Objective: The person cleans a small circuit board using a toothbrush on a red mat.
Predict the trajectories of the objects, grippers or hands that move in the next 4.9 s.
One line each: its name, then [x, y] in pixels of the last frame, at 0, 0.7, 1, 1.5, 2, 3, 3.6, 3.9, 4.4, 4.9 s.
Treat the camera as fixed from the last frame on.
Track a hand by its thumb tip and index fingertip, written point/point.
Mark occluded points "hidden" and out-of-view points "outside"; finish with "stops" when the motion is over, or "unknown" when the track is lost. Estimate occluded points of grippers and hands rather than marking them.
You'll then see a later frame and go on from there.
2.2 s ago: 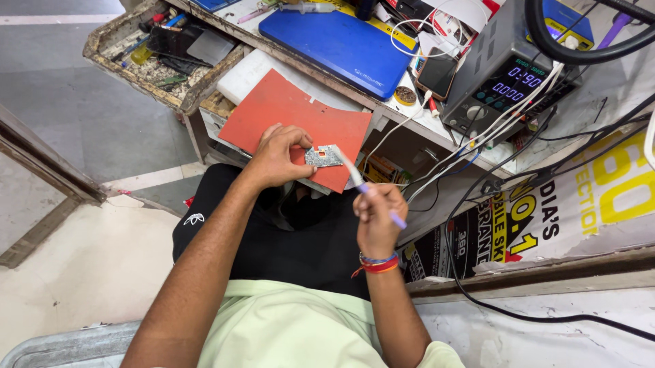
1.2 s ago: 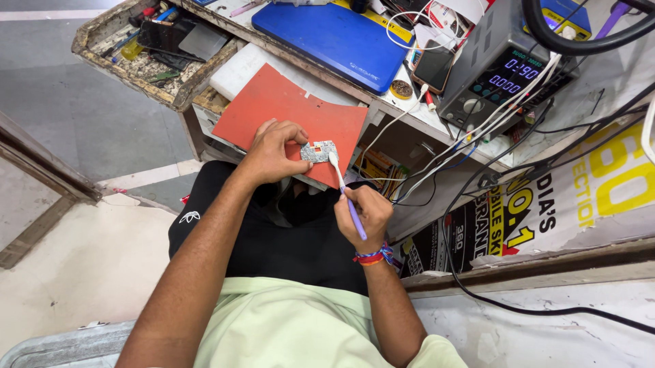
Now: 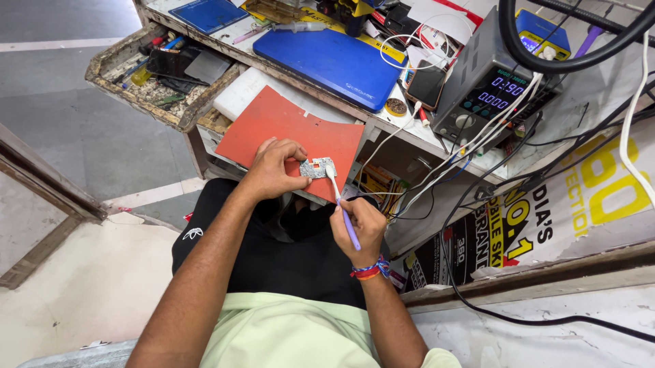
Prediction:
purple and white toothbrush: [342, 206] [338, 199] [340, 203] [338, 203] [338, 203] [340, 196] [343, 203] [341, 193] [329, 195] [324, 197]
right hand: [339, 205]/[344, 204] [335, 198]/[339, 195] [337, 202]/[341, 199] [336, 201]/[340, 199] [334, 201]/[338, 199] [336, 197]/[341, 193] [341, 201]/[347, 203] [337, 194]/[342, 191] [324, 194]/[329, 192] [319, 196]/[324, 194]

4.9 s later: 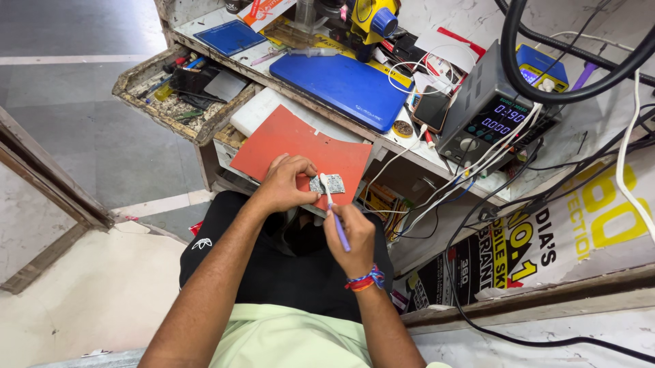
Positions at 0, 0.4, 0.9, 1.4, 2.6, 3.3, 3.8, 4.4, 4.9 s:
purple and white toothbrush: [334, 212] [338, 211] [350, 210] [350, 208] [348, 216] [344, 213] [345, 220] [343, 219] [336, 209]
right hand: [330, 211]/[333, 209] [334, 212]/[339, 208] [347, 208]/[350, 207] [345, 209]/[350, 206] [346, 214]/[351, 215] [341, 211]/[346, 212] [343, 216]/[348, 217] [340, 217]/[345, 218] [333, 206]/[337, 204]

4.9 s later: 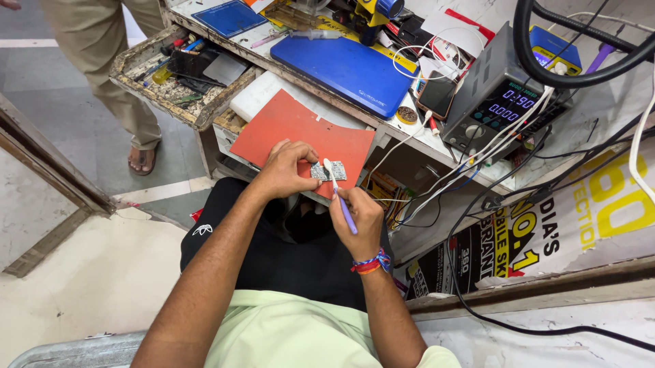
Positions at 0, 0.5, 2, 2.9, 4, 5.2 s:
purple and white toothbrush: [339, 196] [333, 200] [340, 205] [340, 210] [353, 207] [355, 200]
right hand: [335, 194]/[340, 191] [330, 200]/[335, 197] [337, 205]/[340, 202] [338, 210]/[341, 208] [351, 204]/[354, 203] [351, 197]/[355, 195]

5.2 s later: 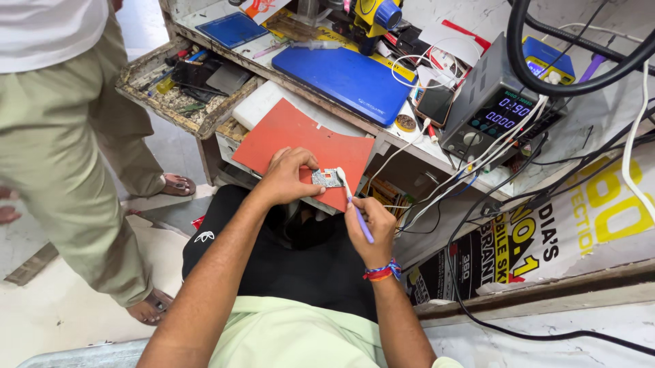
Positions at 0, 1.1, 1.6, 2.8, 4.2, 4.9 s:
purple and white toothbrush: [354, 205] [334, 206] [354, 213] [357, 215] [352, 209] [347, 213]
right hand: [350, 203]/[354, 201] [331, 206]/[334, 203] [353, 211]/[357, 210] [354, 211]/[359, 212] [348, 207]/[354, 209] [344, 209]/[351, 211]

